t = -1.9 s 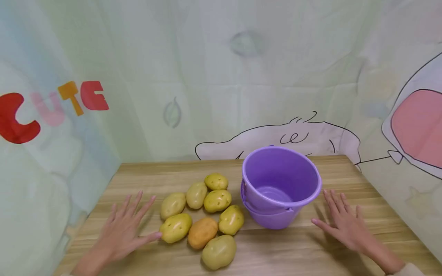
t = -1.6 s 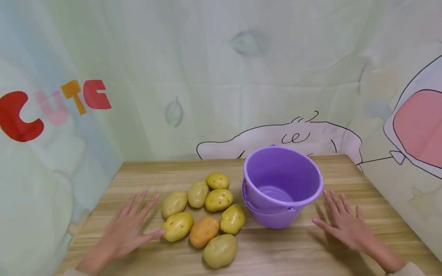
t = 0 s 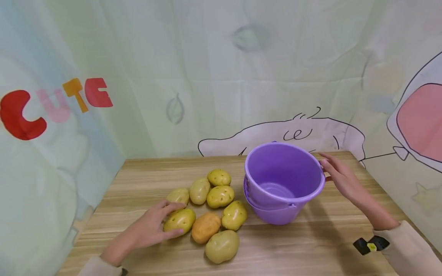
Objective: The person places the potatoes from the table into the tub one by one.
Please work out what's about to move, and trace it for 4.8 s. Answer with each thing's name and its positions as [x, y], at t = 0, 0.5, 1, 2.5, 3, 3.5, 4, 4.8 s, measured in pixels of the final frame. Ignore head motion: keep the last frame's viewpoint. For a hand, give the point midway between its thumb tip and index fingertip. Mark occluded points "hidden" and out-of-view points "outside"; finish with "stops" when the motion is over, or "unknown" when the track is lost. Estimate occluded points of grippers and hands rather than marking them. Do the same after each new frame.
yellow potato with dark spots: [180, 222] [180, 221] [180, 221] [180, 217] [184, 207] [196, 196] [210, 188] [219, 178]
left hand: [178, 216] [181, 218] [181, 218] [181, 213] [184, 204] [196, 194] [208, 187] [217, 177]
right hand: [311, 156] [305, 154] stops

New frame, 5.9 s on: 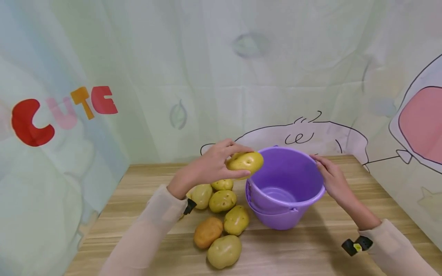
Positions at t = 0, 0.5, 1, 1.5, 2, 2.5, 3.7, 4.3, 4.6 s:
yellow potato with dark spots: [245, 163] [260, 164] [271, 167] [275, 171] [267, 190] stops
left hand: [242, 163] [256, 163] [268, 167] [273, 172] [273, 170] [268, 167] [226, 158] [209, 168] [201, 172]

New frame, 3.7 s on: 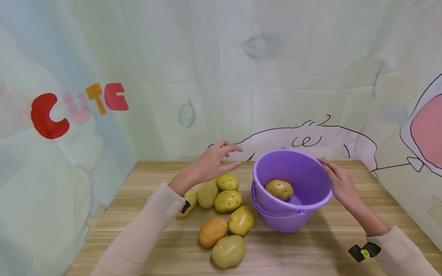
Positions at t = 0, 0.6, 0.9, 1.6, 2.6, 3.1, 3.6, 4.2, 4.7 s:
pale smooth potato: [189, 203] [189, 203] [189, 203] [189, 203] [186, 201] [186, 202] [185, 201] [186, 197] [196, 190]
left hand: [233, 158] [216, 167] [208, 171] [189, 187] [185, 196] [185, 197] [184, 196] [185, 192] [195, 186]

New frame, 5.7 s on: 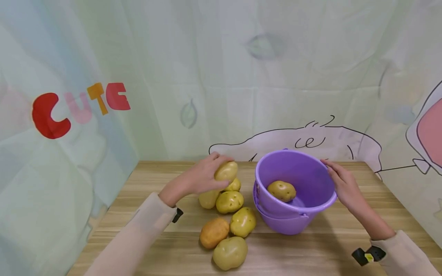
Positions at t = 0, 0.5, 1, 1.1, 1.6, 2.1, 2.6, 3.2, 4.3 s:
pale smooth potato: [225, 173] [244, 165] [259, 164] [261, 165] [273, 167] [281, 172] [298, 204] stops
left hand: [223, 170] [242, 163] [257, 162] [259, 163] [271, 164] [279, 170] [281, 172] [269, 169] [232, 167]

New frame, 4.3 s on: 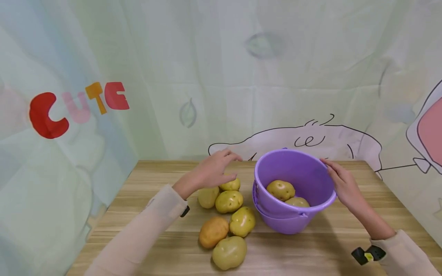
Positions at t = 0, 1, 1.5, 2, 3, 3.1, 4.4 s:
left hand: [231, 167] [210, 180] [207, 185] [207, 190] [207, 193] [207, 193] [203, 192]

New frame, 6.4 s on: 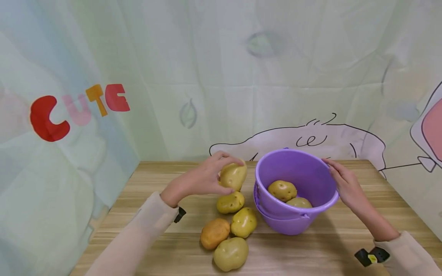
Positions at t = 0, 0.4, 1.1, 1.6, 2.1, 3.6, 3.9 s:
pale smooth potato: [233, 176] [248, 171] [267, 169] [274, 172] [278, 188] hidden hidden
left hand: [230, 178] [245, 173] [264, 171] [272, 173] [273, 173] [243, 162] [237, 163]

